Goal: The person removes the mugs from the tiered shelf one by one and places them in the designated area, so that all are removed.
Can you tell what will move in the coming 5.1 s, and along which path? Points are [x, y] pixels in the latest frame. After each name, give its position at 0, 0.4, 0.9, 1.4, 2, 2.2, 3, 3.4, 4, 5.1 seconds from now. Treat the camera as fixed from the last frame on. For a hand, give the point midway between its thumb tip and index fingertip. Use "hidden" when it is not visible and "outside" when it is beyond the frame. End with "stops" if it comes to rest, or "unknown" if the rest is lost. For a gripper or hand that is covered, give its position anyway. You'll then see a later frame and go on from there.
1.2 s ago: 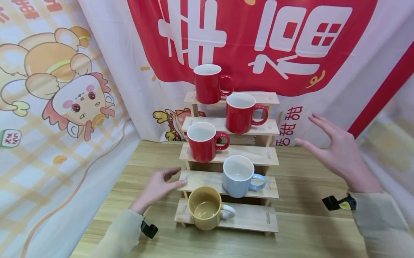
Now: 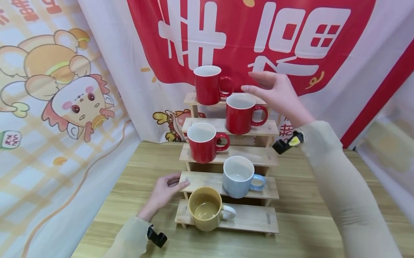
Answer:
red mug: [208, 85] [208, 85] [209, 85] [208, 86] [212, 76] [220, 68] [281, 68] [308, 78] [321, 99] [295, 146]
right hand: [243, 81] [232, 76] [220, 79] [219, 81] [225, 73] [233, 66] [297, 65] [327, 76] [338, 99] [302, 148]

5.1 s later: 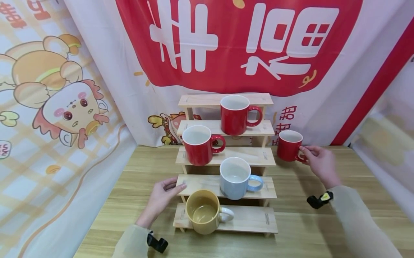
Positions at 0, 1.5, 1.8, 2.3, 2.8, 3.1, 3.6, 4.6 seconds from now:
red mug: [289, 145] [285, 154] stops
right hand: [297, 147] [288, 160] [294, 149] [285, 122] [256, 113] [249, 107] [247, 107] [252, 109]

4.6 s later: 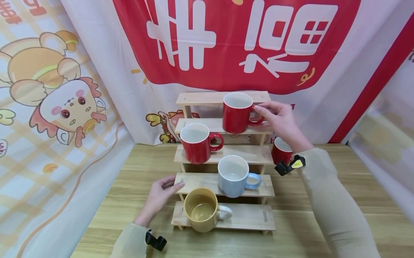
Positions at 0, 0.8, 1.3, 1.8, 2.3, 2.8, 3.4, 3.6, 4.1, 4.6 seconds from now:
red mug: [237, 113] [271, 118] [299, 118] [322, 119] [325, 123] [315, 139] [309, 148] stops
right hand: [251, 107] [289, 113] [318, 117] [340, 119] [339, 124] [323, 140] [317, 149] [315, 151] [315, 156] [322, 137]

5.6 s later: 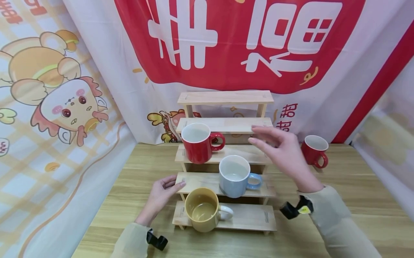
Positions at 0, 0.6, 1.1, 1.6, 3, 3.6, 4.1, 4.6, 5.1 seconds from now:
red mug: [197, 143] [197, 143] [197, 143] [196, 143] [211, 133] [234, 130] [264, 126] [301, 126] [326, 136]
right hand: [248, 134] [213, 137] [208, 136] [209, 137] [226, 128] [251, 124] [282, 123] [323, 127] [349, 139]

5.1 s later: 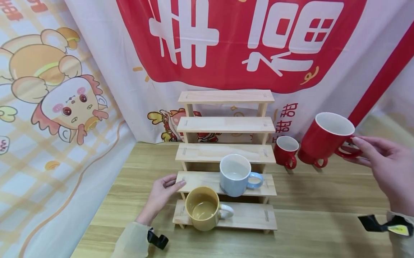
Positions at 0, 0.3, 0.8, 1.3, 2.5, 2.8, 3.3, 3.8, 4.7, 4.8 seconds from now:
red mug: [327, 135] [333, 146] [345, 161] [353, 162] [346, 152] stops
right hand: [349, 139] [354, 149] [365, 166] [365, 166] [351, 158] [355, 158] [356, 143] [338, 127] [288, 141] [282, 145]

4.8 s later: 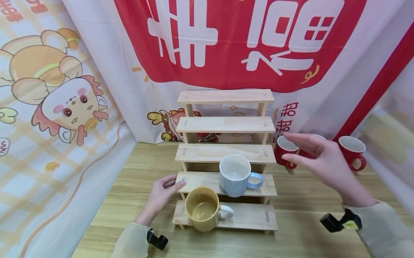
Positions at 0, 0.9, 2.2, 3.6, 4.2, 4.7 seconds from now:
light blue mug: [234, 176] [234, 176] [234, 176] [240, 174] [267, 163] [297, 156]
right hand: [282, 144] [256, 172] [248, 176] [257, 175] [286, 165] [317, 162]

